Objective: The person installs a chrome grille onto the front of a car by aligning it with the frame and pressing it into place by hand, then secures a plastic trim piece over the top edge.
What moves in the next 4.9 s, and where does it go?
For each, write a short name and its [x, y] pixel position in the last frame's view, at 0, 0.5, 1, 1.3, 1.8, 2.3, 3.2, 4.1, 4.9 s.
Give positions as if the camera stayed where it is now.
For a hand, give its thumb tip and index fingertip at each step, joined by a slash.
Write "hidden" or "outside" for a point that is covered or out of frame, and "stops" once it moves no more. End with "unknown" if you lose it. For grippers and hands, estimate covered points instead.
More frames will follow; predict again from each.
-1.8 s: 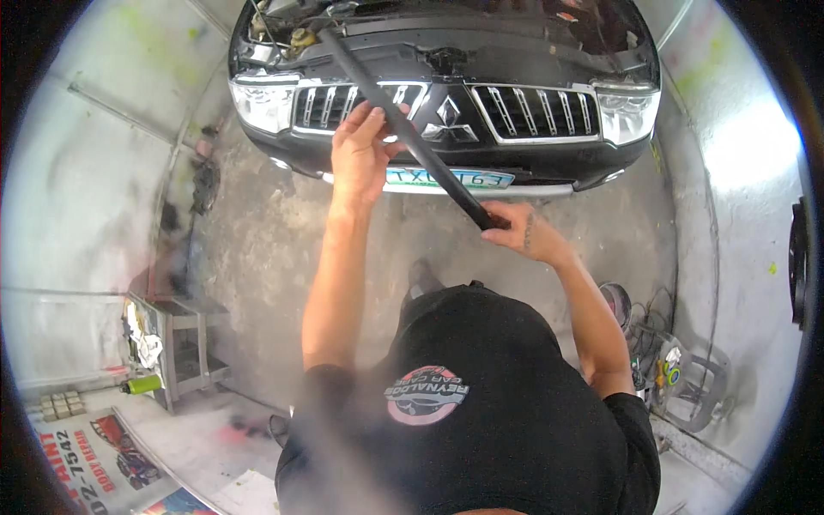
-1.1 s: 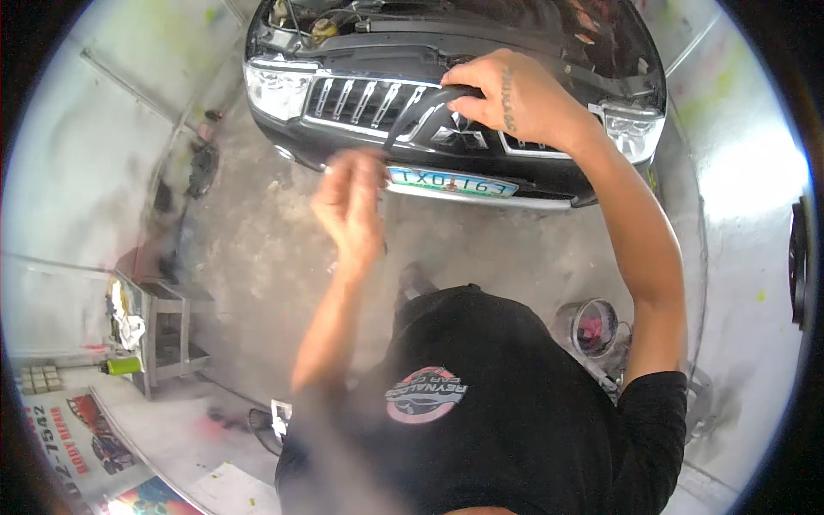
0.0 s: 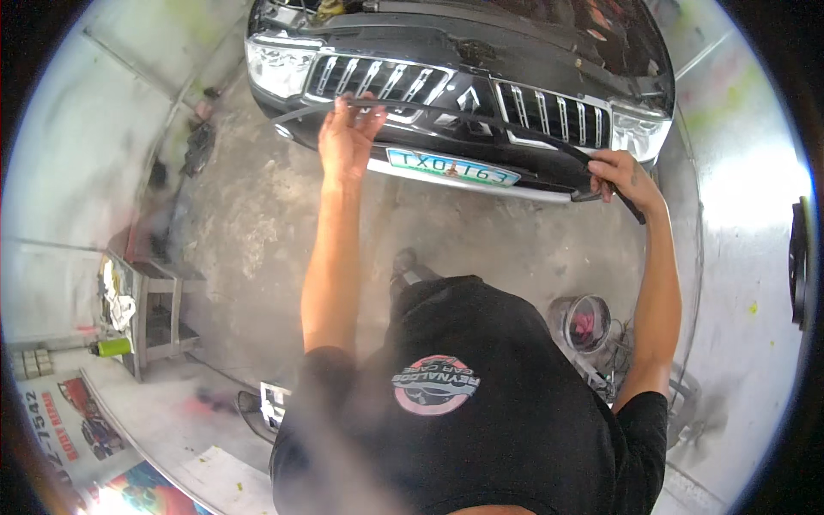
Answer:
long black flexible trim strip: [463, 116] [467, 93] [466, 76] [473, 76] [472, 77] [471, 77] [464, 77] stops
left hand: [337, 101]/[353, 97] [324, 72]/[331, 71] [341, 42]/[345, 46] [343, 43]/[343, 49] [331, 54]/[330, 61] [331, 48]/[335, 58] [323, 52]/[324, 60] stops
right hand: [593, 167]/[589, 169] [588, 130]/[582, 122] [584, 101]/[583, 93] [584, 101]/[587, 95] [582, 104]/[586, 99] [589, 108]/[590, 100] [593, 112]/[594, 105] [598, 106]/[598, 100] [604, 102]/[605, 104]

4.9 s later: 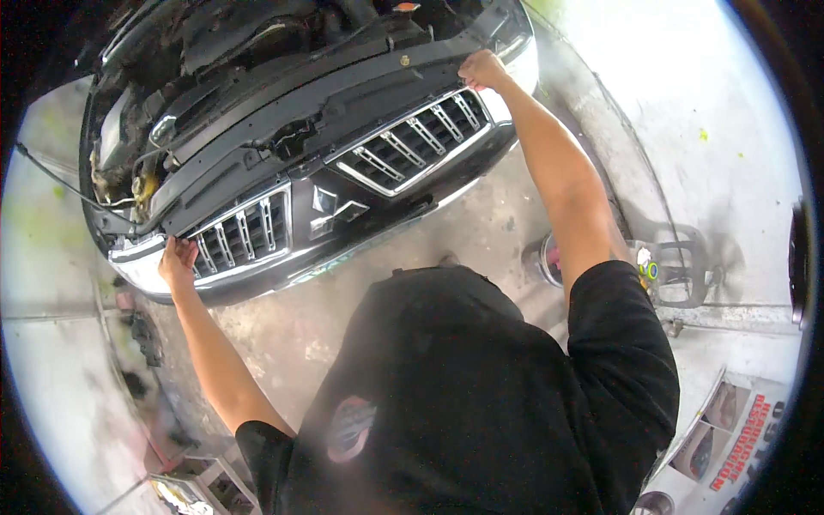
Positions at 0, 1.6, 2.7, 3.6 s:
left hand: [169, 236]/[176, 239] [166, 254]/[173, 251] [160, 249]/[166, 247] [159, 254]/[165, 254]
right hand: [457, 71]/[458, 73] [452, 85]/[458, 83] [435, 96]/[432, 84] [385, 118]/[384, 108]

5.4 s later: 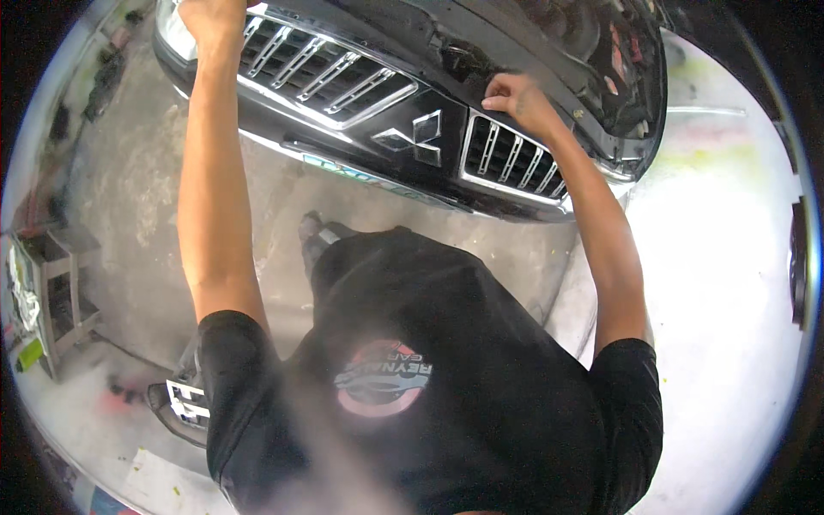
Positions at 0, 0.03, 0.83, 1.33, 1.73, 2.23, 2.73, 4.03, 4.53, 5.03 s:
long black flexible trim strip: [448, 89] [447, 87] [440, 79] [442, 84] [444, 85] [449, 84] [444, 82] [444, 89] [435, 79] [432, 79]
left hand: outside outside outside outside/[265, 1] outside outside outside/[272, 4] [275, 1]/[278, 6] [267, 21]/[270, 9] [278, 29]/[272, 9]
right hand: [485, 104]/[491, 95] [484, 103]/[490, 94] [436, 72]/[450, 69] [432, 69]/[441, 70] [432, 71]/[445, 72] [413, 52]/[423, 52] [384, 45]/[398, 44] [314, 17]/[334, 16] [288, 7]/outside outside

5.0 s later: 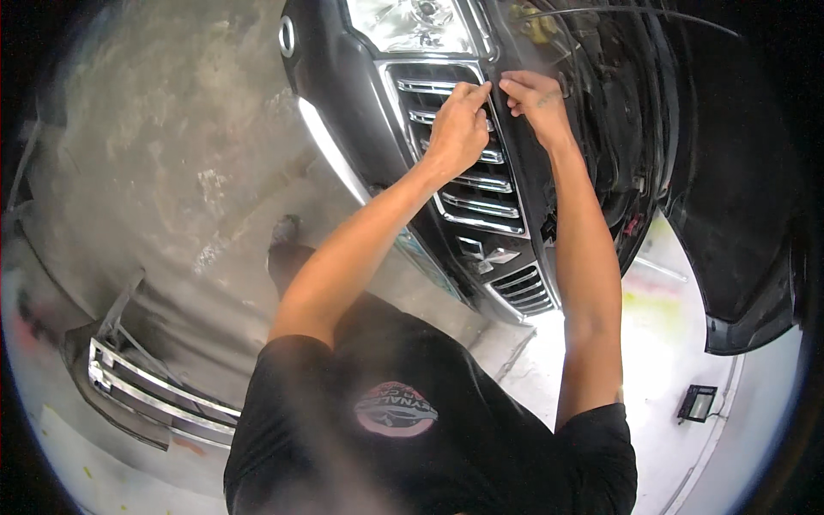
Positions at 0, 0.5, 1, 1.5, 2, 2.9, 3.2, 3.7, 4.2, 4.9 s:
left hand: [481, 111]/[488, 85] [486, 111]/[490, 86] [473, 93]/[463, 78] [499, 126]/[514, 106] [473, 123]/[491, 105] [449, 129]/[472, 97] [294, 261]/[289, 248] [261, 215]/[264, 206] [253, 314]/[248, 307] [288, 195]/[294, 181]
right hand: [503, 81]/[500, 78] [500, 76]/[501, 80] [487, 67]/[492, 71] [481, 216]/[508, 190] [517, 277]/[540, 271] [462, 324]/[467, 319] [361, 376]/[361, 379] [420, 298]/[413, 297] [383, 313]/[379, 316] [284, 209]/[274, 201]

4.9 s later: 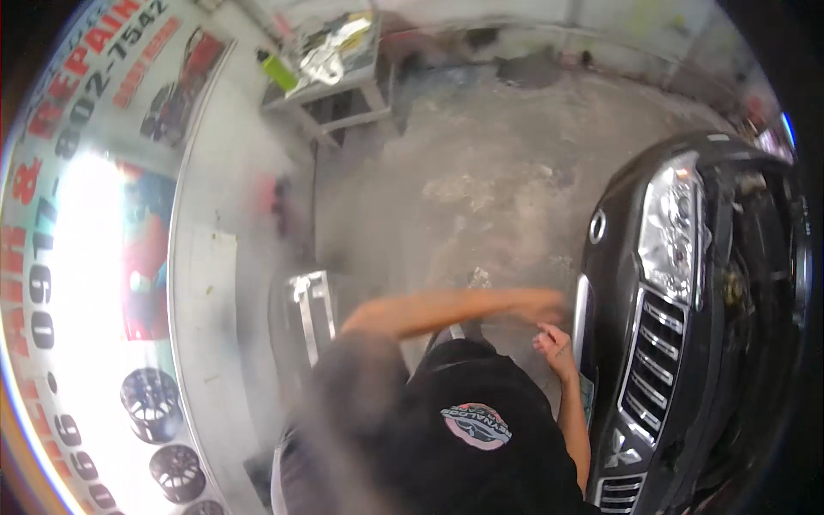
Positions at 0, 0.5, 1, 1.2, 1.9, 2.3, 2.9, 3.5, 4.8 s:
left hand: [559, 328]/[565, 324] [685, 345]/[690, 333] [486, 313]/[490, 309] [475, 311]/[477, 310] [505, 462]/[505, 454] [517, 508]/[517, 502] outside outside outside
right hand: [546, 335]/[541, 327] [538, 331]/[532, 327] [522, 432]/[522, 432] [466, 448]/[466, 448] [441, 490]/[440, 484] [483, 506]/[483, 501] outside outside outside

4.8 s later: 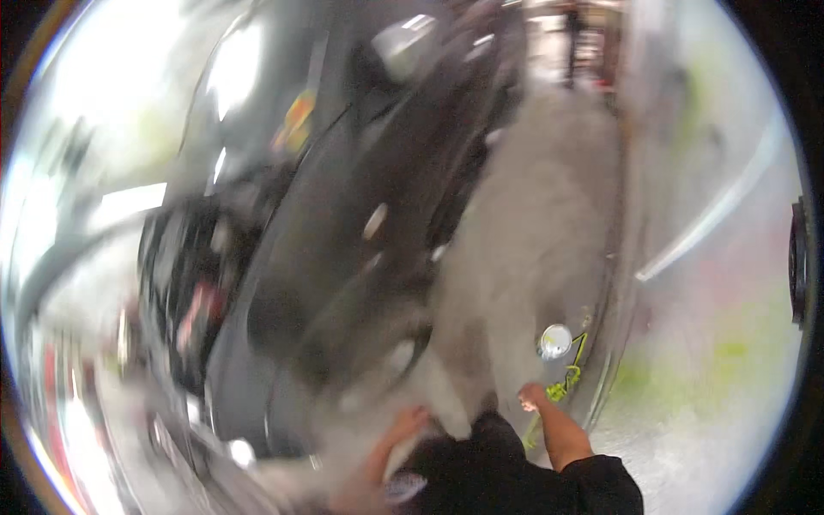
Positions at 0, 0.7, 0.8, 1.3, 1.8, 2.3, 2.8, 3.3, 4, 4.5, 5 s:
left hand: [426, 414]/[426, 409] outside/[351, 512] [322, 510]/[323, 506] [247, 502]/[250, 500] [235, 492]/[239, 490] [154, 411]/[157, 410] [160, 370]/[163, 370] [150, 277]/[152, 278] [196, 216]/[198, 218] [226, 153]/[228, 154] [251, 135]/[252, 138]
right hand: [519, 400]/[519, 398] [379, 461]/[385, 459] [343, 474]/[350, 471] [250, 463]/[253, 466] [200, 419]/[204, 421] [191, 376]/[194, 378] [165, 311]/[167, 312] [182, 282]/[184, 283] [203, 193]/[205, 193] [233, 168]/[233, 169] [281, 117]/[281, 119]

